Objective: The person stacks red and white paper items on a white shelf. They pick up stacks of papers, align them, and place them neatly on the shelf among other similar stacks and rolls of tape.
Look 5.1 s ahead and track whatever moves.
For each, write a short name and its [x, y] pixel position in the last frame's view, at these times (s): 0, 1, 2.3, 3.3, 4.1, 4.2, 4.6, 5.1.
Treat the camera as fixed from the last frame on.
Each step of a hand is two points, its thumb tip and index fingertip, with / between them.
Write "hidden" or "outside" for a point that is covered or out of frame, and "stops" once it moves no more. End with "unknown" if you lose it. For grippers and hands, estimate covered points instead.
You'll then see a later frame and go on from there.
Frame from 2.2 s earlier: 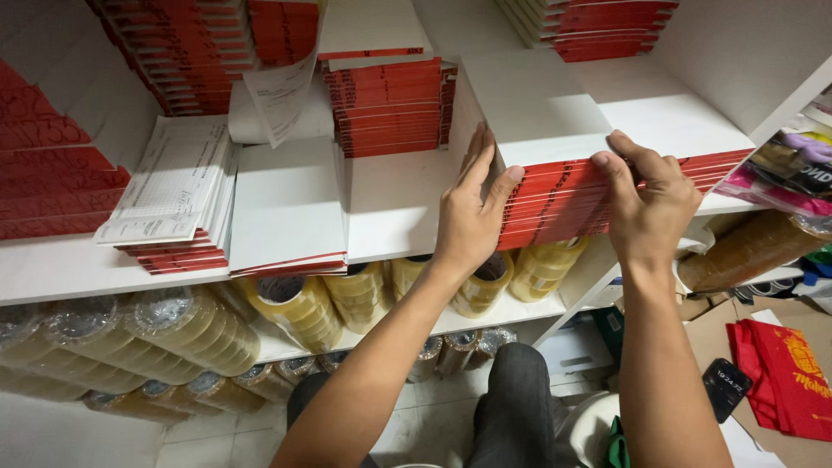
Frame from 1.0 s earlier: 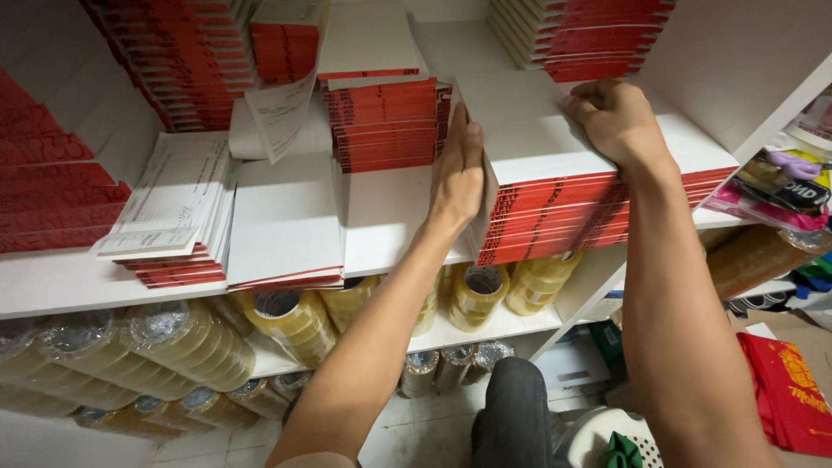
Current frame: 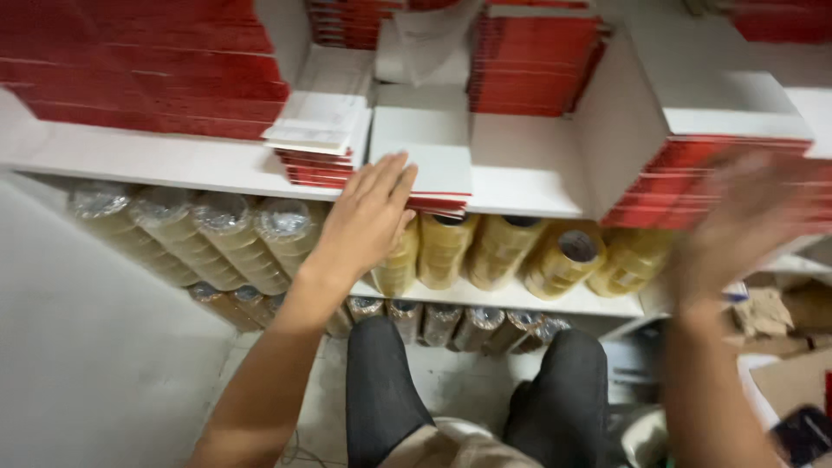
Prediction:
white booklet with red spine: [421, 143] [527, 176] [719, 72] stops
white booklet with red spine: hidden [414, 147] [414, 147] [414, 147] [414, 147] [414, 147] [421, 142] [480, 179]
left hand: [408, 213]/[418, 168] [429, 194]/[456, 185] [676, 88]/[632, 79] [689, 139]/[659, 88] [642, 193]/[622, 124] [560, 216]/[553, 165] [414, 205]/[415, 174] [443, 263]/[433, 247]
right hand: [746, 169]/[723, 178] [606, 231]/[608, 184] [793, 141]/[804, 116] [816, 131]/[809, 122] outside outside [490, 210]/[483, 215] [539, 210]/[534, 192]

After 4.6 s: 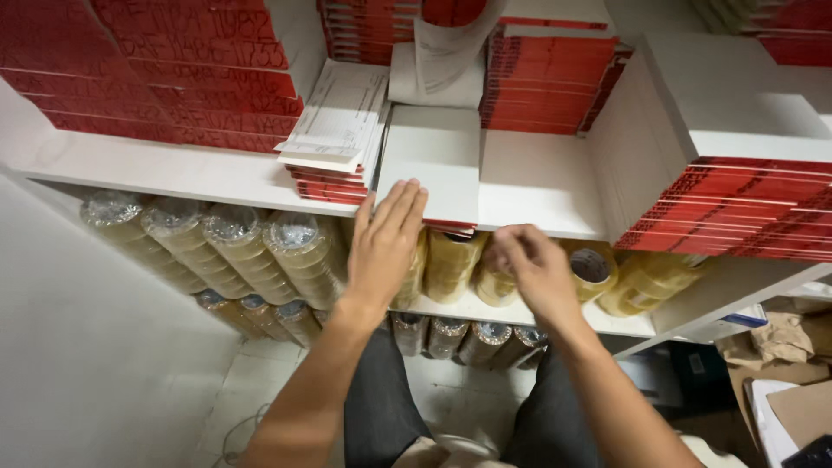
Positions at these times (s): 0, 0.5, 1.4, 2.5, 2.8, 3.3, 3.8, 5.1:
white booklet with red spine: [430, 162] [491, 204] [751, 93] [741, 94] [742, 92] [752, 91] [752, 91] hidden
white booklet with red spine: hidden [411, 167] [411, 167] [411, 167] [411, 167] [411, 167] [428, 164] [756, 90]
left hand: [422, 227]/[424, 196] [452, 291]/[442, 274] [693, 40]/[671, 86] [716, 157]/[683, 114] [722, 155]/[692, 109] [682, 178]/[649, 125] [412, 230]/[424, 193] [702, 56]/[678, 90]
right hand: [501, 235]/[494, 240] [554, 241]/[548, 221] [828, 148]/outside outside outside outside [585, 212]/[572, 198] outside

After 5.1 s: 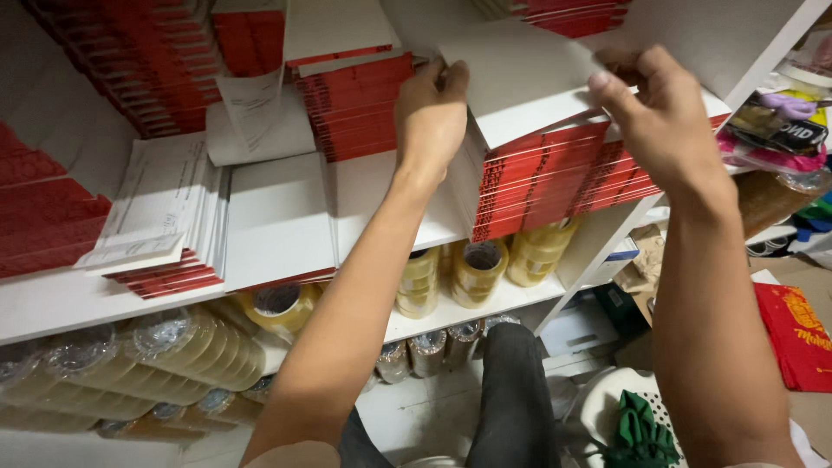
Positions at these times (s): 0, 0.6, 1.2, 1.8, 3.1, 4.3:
white booklet with red spine: [277, 221] [277, 221] [277, 221] [277, 221] [287, 231] [530, 65]
left hand: [460, 65]/[453, 99] [503, 151]/[466, 106] [501, 149]/[468, 106] [499, 153]/[468, 112] [303, 302]/[301, 274] [451, 46]/[453, 76]
right hand: [597, 75]/[597, 65] [603, 124]/[619, 92] [607, 121]/[614, 100] [604, 123]/[615, 102] [349, 266]/[347, 267] [608, 70]/[594, 68]

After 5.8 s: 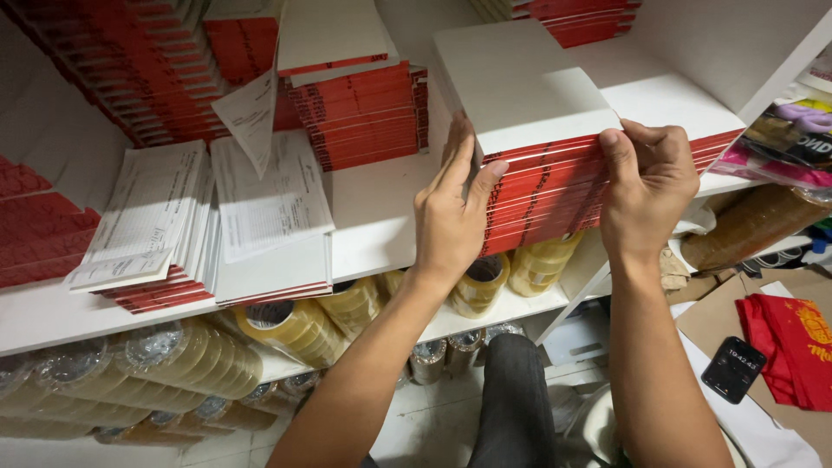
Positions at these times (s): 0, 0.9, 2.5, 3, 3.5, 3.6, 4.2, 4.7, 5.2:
white booklet with red spine: [273, 266] [273, 266] [273, 266] [273, 266] [233, 239] [217, 237] [265, 267] [441, 135] [524, 79]
loose printed paper slip: [270, 192] [270, 192] [366, 4] [383, 21] [351, 30] [340, 33] stops
left hand: [501, 171]/[468, 124] [306, 303]/[280, 265] [262, 305]/[269, 267] [260, 300]/[270, 266] [251, 298]/[259, 273] [250, 294]/[256, 273] [311, 329]/[320, 310] [436, 246]/[377, 190] [494, 168]/[473, 120]
right hand: [611, 129]/[624, 131] [335, 262]/[338, 254] outside [457, 13]/[452, 19] unknown

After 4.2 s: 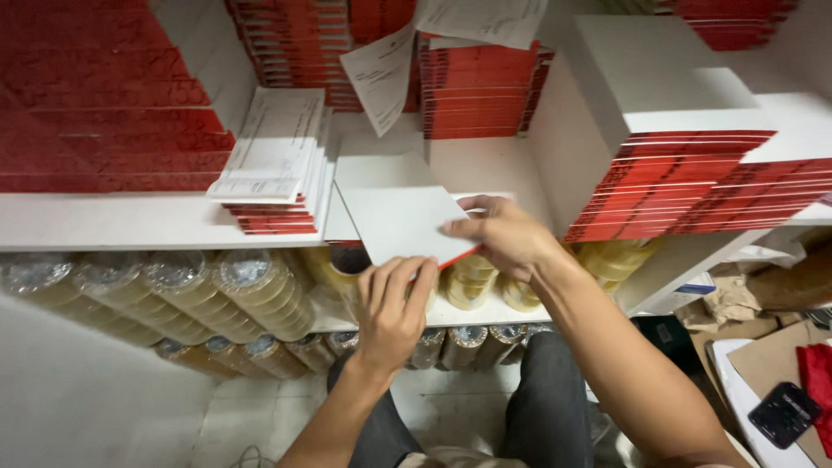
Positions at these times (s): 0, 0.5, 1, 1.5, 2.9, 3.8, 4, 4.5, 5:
white booklet with red spine: [406, 211] [625, 107] [691, 72] [666, 64] [658, 75] [664, 74] [674, 72] stops
tall stack of red and white booklets: [650, 146] [650, 146] [650, 146] [688, 135] [667, 148] [675, 148] [688, 147] [692, 144] [683, 147]
left hand: [427, 278]/[437, 262] [583, 215]/[553, 150] [654, 151]/[638, 102] [638, 133]/[627, 99] [579, 27]/[565, 23] [576, 17]/[581, 16] [583, 40]/[587, 36] [648, 132]/[588, 74] [650, 140]/[590, 77]
right hand: [443, 222]/[460, 205] [687, 114]/[707, 26] [766, 75]/[766, 62] [731, 66]/[723, 77] [707, 31]/[699, 51] outside/[703, 21] outside/[723, 35] [777, 51]/[726, 49] [750, 138]/[726, 56]

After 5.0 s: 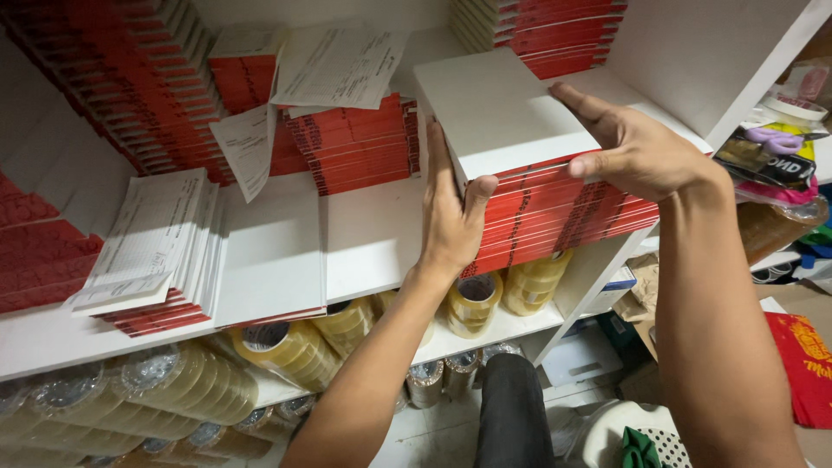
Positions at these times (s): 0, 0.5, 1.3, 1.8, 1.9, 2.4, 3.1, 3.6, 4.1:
left hand: [484, 182]/[433, 125] [488, 184]/[436, 126] [399, 149]/[415, 116] [414, 117]/[447, 98] [402, 114]/[425, 94] [411, 108]/[435, 98] [411, 93]/[428, 84] [403, 97]/[441, 78] [413, 112]/[453, 91]
right hand: [574, 165]/[550, 89] [575, 169]/[565, 86] [620, 33]/[568, 62] [582, 48]/[538, 74] [589, 41]/[539, 71] [573, 45]/[536, 77] [533, 46]/[522, 55] [553, 35]/[517, 66] [553, 39]/[512, 69]

